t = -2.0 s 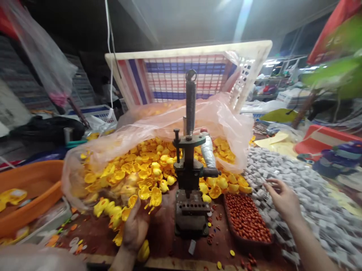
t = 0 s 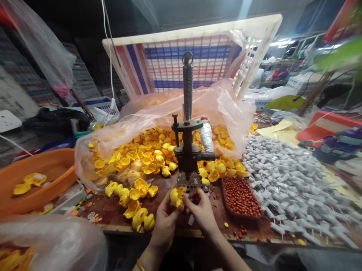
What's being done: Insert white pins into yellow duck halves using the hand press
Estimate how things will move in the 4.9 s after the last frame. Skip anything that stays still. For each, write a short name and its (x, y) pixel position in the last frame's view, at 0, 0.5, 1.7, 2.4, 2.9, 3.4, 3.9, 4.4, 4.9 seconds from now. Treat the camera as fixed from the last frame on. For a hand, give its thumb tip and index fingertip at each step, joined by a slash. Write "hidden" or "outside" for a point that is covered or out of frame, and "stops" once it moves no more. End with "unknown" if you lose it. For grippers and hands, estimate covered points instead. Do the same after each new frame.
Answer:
yellow duck shell: (178, 197) (186, 198) (179, 185) (188, 180) (184, 178) hidden hidden hidden hidden
yellow duck shell: (141, 186) (141, 186) (141, 186) (141, 186) (141, 186) (142, 185) (184, 198) (183, 204) (183, 205)
white pin piece: (186, 196) (185, 205) hidden (185, 182) (183, 175) hidden hidden hidden hidden
white pin piece: hidden hidden hidden hidden hidden hidden (230, 181) (196, 201) (195, 203)
tape-wrapped press lever: (207, 137) (207, 137) (207, 137) (207, 137) (211, 123) (207, 138) stops
left hand: (183, 204)/(178, 190) (186, 208)/(176, 184) (178, 190)/(178, 186) (188, 186)/(190, 183) (189, 182)/(188, 182) (142, 187)/(143, 183) (182, 200)/(182, 195) (181, 210)/(184, 202) (184, 211)/(181, 198)
right hand: (182, 197)/(189, 197) (199, 202)/(198, 207) (182, 193)/(184, 198) (208, 144)/(209, 150) (213, 116)/(210, 121) (273, 184)/(271, 179) (226, 182)/(229, 180) (194, 200)/(197, 205) (196, 203)/(193, 206)

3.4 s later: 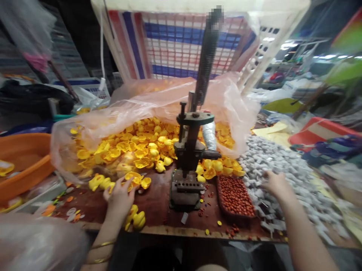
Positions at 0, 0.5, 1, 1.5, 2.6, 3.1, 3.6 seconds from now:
yellow duck shell: (132, 180) (179, 196) (179, 203) (179, 204) (189, 191) (173, 190) (170, 187)
white pin piece: hidden (230, 180) (192, 201) (191, 202) (188, 200) hidden hidden
left hand: (132, 182)/(133, 178) (177, 198)/(177, 194) (175, 209)/(179, 201) (179, 211)/(177, 197) (186, 203)/(186, 193) (173, 195)/(170, 191) (168, 193)/(167, 188)
right hand: (265, 182)/(264, 178) (226, 182)/(228, 179) (191, 199)/(194, 205) (192, 203)/(189, 205) (216, 189)/(211, 190) (224, 188)/(223, 193) (213, 183)/(212, 185)

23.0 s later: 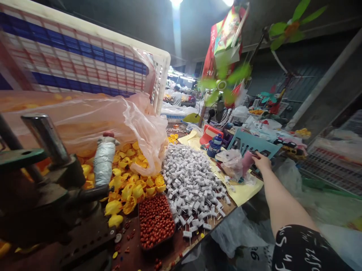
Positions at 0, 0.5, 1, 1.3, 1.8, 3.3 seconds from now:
white pin piece: hidden hidden (130, 219) outside outside hidden
right hand: (253, 157)/(256, 153) (193, 181)/(192, 181) (128, 224)/(137, 221) outside outside outside

